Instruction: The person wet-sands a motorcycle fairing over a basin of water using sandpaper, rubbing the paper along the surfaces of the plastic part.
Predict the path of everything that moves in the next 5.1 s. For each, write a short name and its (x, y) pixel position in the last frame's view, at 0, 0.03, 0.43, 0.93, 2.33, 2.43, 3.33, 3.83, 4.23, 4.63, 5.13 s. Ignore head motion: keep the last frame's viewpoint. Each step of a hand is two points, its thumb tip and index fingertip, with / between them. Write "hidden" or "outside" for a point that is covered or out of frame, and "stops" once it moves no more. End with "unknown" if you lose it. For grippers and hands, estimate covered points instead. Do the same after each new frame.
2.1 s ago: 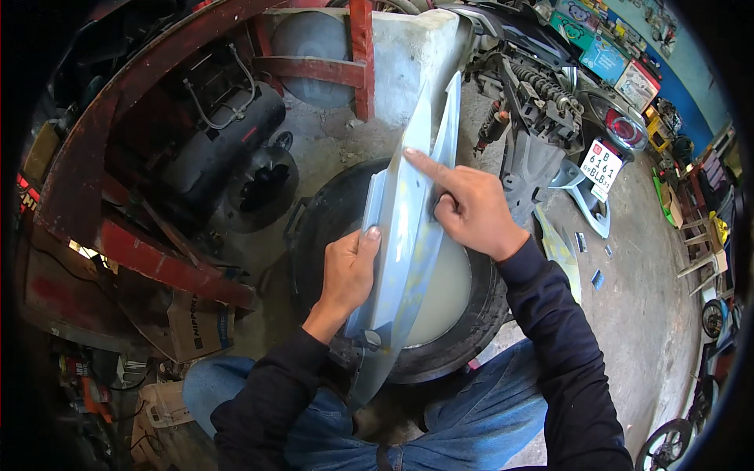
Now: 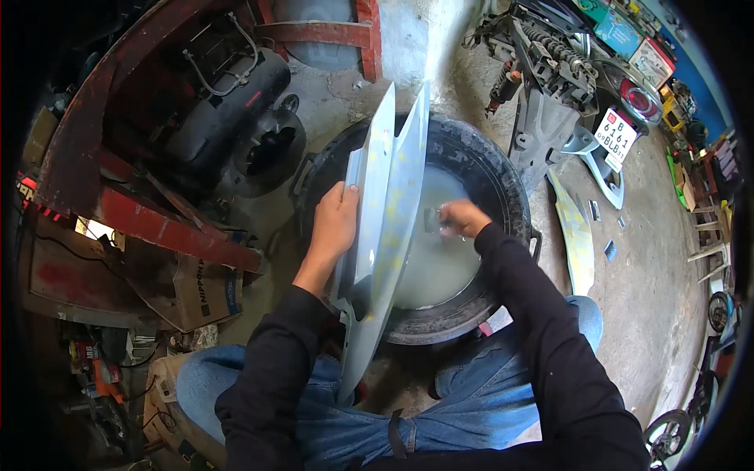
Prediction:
long pale blue motorcycle fairing: (379, 235) (376, 236) (385, 241) (382, 234) (390, 229) stops
small dark piece of sandpaper: (434, 219) (442, 216) (408, 131) (394, 141) (407, 151) (408, 149) (401, 149) (397, 144) (396, 134) hidden hidden
left hand: (352, 183)/(354, 192) (349, 183)/(351, 189) (404, 185)/(363, 161) (403, 187)/(367, 142) (409, 186)/(374, 144) stops
right hand: (441, 213)/(440, 207) (436, 208)/(433, 203) (413, 138)/(398, 125) (398, 165)/(382, 138) (413, 158)/(399, 127) (411, 164)/(396, 130) (409, 164)/(397, 132) (401, 164)/(389, 141) (406, 150)/(393, 126) (405, 157)/(391, 133) (404, 149)/(392, 124)

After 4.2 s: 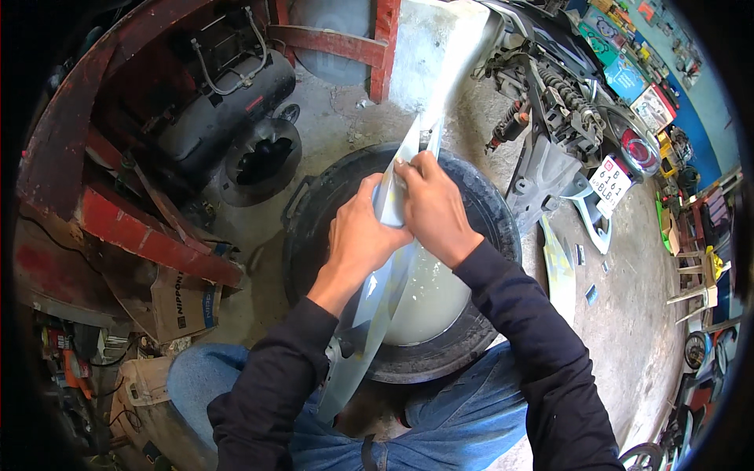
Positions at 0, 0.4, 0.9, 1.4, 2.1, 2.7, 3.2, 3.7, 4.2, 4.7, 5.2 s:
right hand: (409, 189)/(399, 162) (408, 197)/(397, 171) (407, 189)/(400, 161) (412, 198)/(401, 169) (412, 197)/(402, 166) (411, 206)/(400, 176) (414, 201)/(404, 172) (415, 194)/(406, 166) (414, 202)/(399, 172) (412, 212)/(395, 183) (413, 216)/(400, 184)

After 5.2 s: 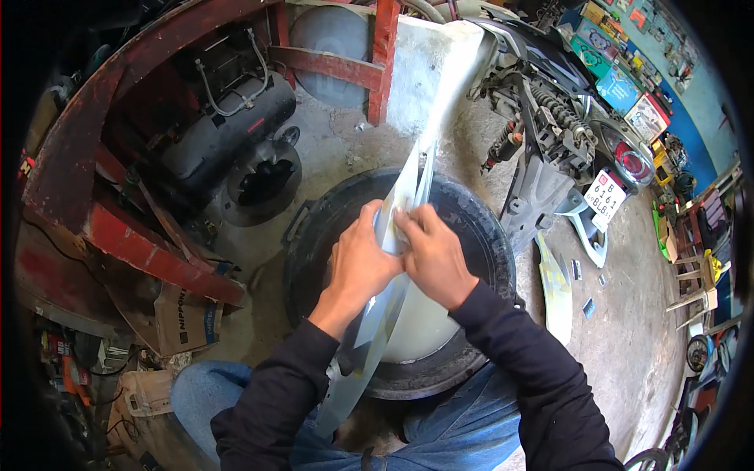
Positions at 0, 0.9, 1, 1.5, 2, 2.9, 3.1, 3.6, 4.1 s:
small dark piece of sandpaper: hidden hidden hidden hidden hidden (419, 193) (419, 194) (453, 186) (433, 210)
right hand: (410, 236)/(398, 206) (409, 235)/(397, 206) (410, 222)/(397, 191) (410, 224)/(400, 194) (413, 223)/(402, 189) (413, 217)/(403, 181) (413, 224)/(401, 189) (445, 199)/(439, 175) (426, 225)/(419, 200)

